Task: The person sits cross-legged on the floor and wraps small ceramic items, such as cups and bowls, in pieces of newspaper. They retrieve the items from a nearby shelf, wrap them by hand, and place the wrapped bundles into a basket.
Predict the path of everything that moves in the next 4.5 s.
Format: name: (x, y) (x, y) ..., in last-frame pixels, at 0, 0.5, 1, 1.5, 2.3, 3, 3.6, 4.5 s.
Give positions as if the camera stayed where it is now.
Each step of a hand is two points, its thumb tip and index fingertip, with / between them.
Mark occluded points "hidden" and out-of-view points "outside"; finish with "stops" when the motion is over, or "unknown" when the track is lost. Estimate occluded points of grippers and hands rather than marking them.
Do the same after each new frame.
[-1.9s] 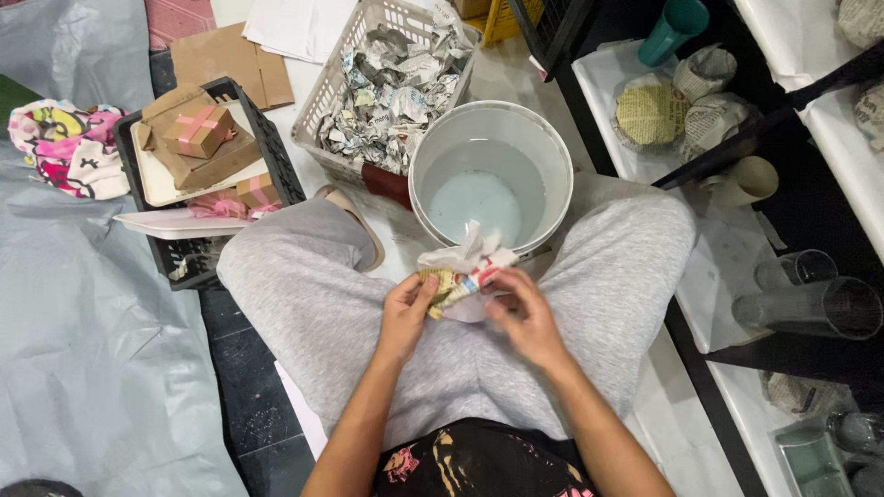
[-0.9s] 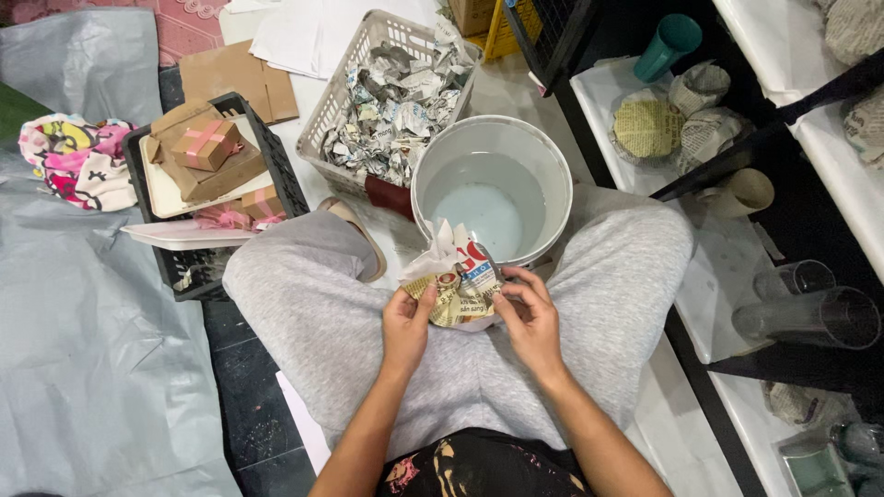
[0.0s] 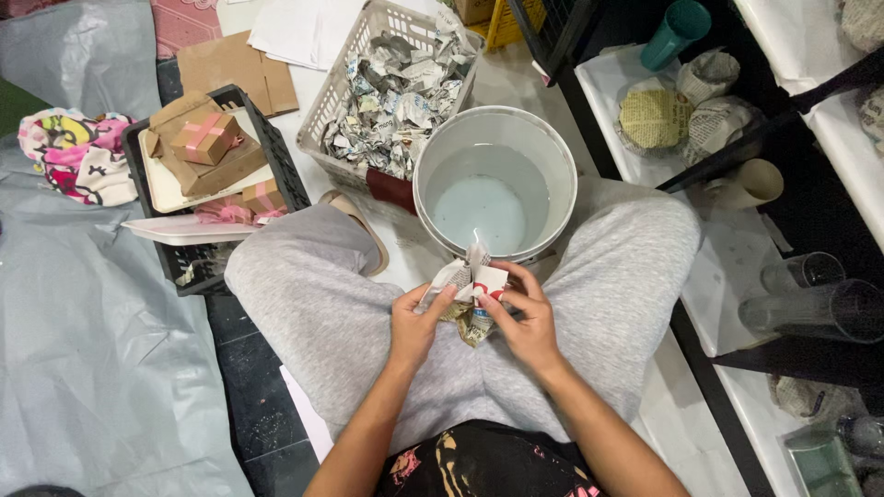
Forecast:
left hand: (451, 292)/(457, 287) (457, 298)/(459, 290) (431, 283)/(436, 278) (427, 283)/(435, 278) (469, 292)/(466, 279) (463, 291)/(460, 281) (471, 292)/(466, 280) (471, 293)/(466, 284)
right hand: (483, 302)/(480, 294) (481, 304)/(478, 296) (507, 286)/(495, 289) (529, 276)/(517, 276) (508, 293)/(509, 290) (515, 287)/(510, 284) (497, 299)/(497, 294) (502, 296)/(503, 291)

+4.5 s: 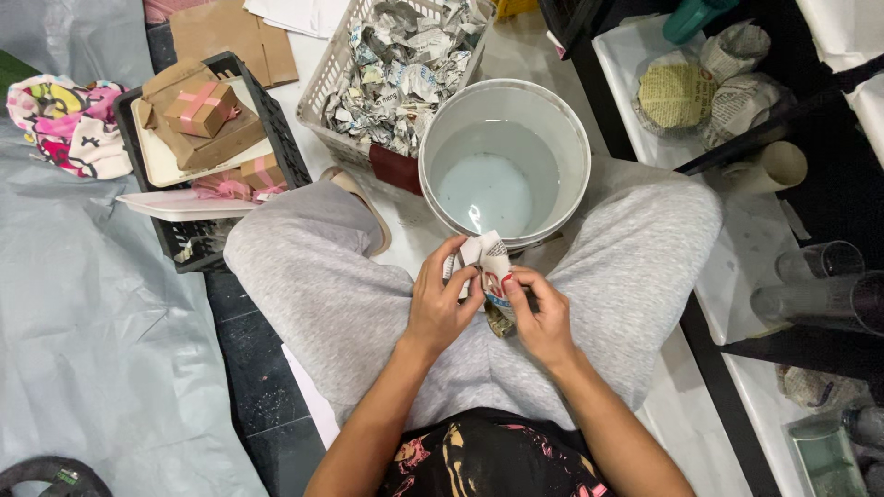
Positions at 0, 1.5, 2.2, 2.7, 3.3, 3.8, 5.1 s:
newspaper sheet with red and blue print: (485, 276) (490, 275) (500, 266) (529, 265) (488, 274) (569, 273) (577, 291)
left hand: (478, 281)/(472, 271) (464, 275)/(463, 271) (471, 278)/(462, 264) (475, 314)/(481, 291) (414, 280)/(406, 265) (484, 303)/(512, 309) (527, 308)/(533, 302)
right hand: (509, 284)/(510, 279) (536, 262)/(524, 260) (522, 265)/(522, 251) (564, 269)/(566, 254) (564, 344)/(578, 332) (566, 368)/(561, 360) (659, 404)/(649, 390)

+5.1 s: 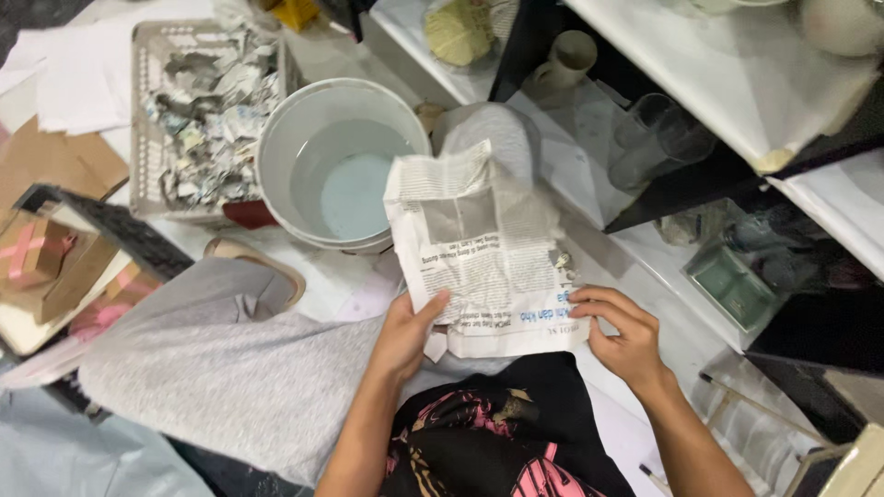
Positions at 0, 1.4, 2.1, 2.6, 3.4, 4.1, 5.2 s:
newspaper sheet with red and blue print: (478, 255) (496, 272) (537, 283) (527, 277) (475, 259) (476, 269) (485, 269)
cream ceramic mug: (566, 62) (566, 62) (566, 62) (566, 62) (545, 91) (645, 120) (479, 298)
left hand: (444, 294)/(453, 284) (437, 297)/(434, 290) (493, 312)/(488, 295) (476, 301)/(467, 279) (428, 297)/(420, 278) (422, 307)/(423, 293) (451, 341)/(450, 306)
right hand: (593, 315)/(577, 308) (470, 290)/(481, 233) (598, 265)/(611, 247) (610, 253)/(612, 241) (527, 111)/(539, 96) (608, 168)/(615, 148) (482, 324)/(463, 303)

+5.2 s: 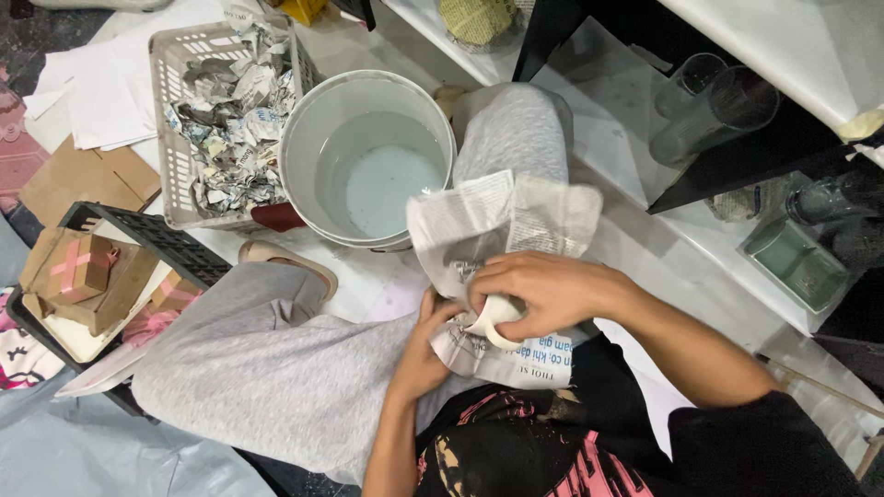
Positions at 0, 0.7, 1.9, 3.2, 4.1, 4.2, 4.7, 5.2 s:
newspaper sheet with red and blue print: (506, 269) (443, 274) (448, 301) (442, 299) (461, 323) (475, 334) (482, 321) (489, 331)
cream ceramic mug: (500, 312) (437, 313) (447, 323) (463, 335) (457, 354) (465, 369) (449, 366) (458, 370)
left hand: (474, 347)/(471, 310) (442, 351)/(429, 311) (466, 341)/(465, 323) (483, 354)/(486, 320) (480, 358)/(483, 346) (490, 375)/(492, 365) (458, 355)/(474, 331) (471, 382)/(477, 354)
right hand: (504, 333)/(484, 311) (552, 234)/(545, 210) (485, 341)/(486, 304) (483, 328)/(480, 309) (496, 342)/(493, 283) (491, 347)/(498, 277) (516, 404)/(494, 316) (511, 368)/(502, 363)

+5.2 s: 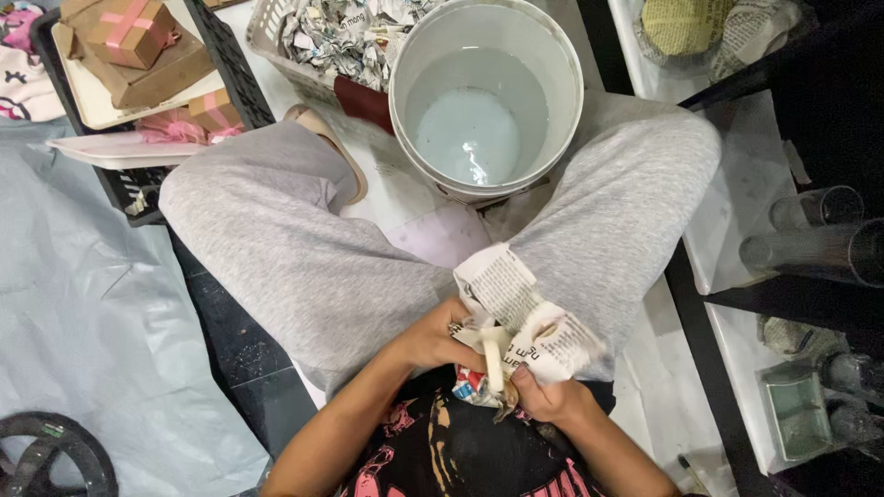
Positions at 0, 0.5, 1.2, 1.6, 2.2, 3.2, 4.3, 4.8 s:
newspaper sheet with red and blue print: (517, 329) (507, 367) (498, 361) (497, 365) (507, 370) (494, 356) (498, 335) (493, 349)
cream ceramic mug: (492, 359) (503, 358) hidden hidden hidden hidden (505, 340) (498, 354)
left hand: (484, 370)/(500, 347) (505, 376)/(486, 336) (500, 390)/(499, 311) (490, 389)/(519, 359) (501, 378)/(508, 351) (498, 381)/(498, 319) (511, 379)/(513, 346) (522, 398)/(513, 348)
right hand: (516, 371)/(505, 360) (525, 363)/(521, 325) (499, 348)/(491, 323) (484, 379)/(472, 302) (506, 371)/(511, 341) (524, 337)/(507, 341) (531, 304)/(496, 316) (512, 303)/(492, 325)

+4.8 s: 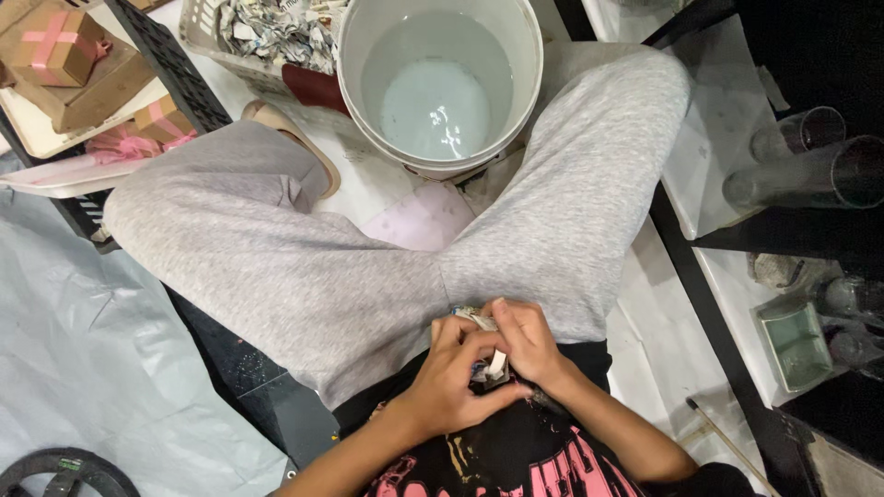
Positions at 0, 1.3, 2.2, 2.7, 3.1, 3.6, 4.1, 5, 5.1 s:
newspaper sheet with red and blue print: (485, 348) (472, 371) (511, 345) (509, 316) (497, 313) (487, 298) (477, 306) (473, 314) (475, 316)
cream ceramic mug: (490, 352) hidden (519, 339) (515, 314) (504, 315) hidden hidden (472, 311) (473, 313)
left hand: (518, 395)/(501, 346) (468, 342)/(459, 343) (526, 380)/(497, 290) (516, 327)/(498, 276) (509, 321)/(484, 258) (499, 340)/(507, 310) (495, 346)/(495, 318) (454, 343)/(449, 301) (457, 337)/(459, 316)
right hand: (500, 298)/(485, 322) (485, 364)/(480, 322) (541, 313)/(521, 285) (557, 301)/(524, 274) (513, 299)/(523, 275) (526, 269)/(493, 267) (507, 269)/(479, 269) (482, 280)/(466, 275) (484, 279)/(466, 276)

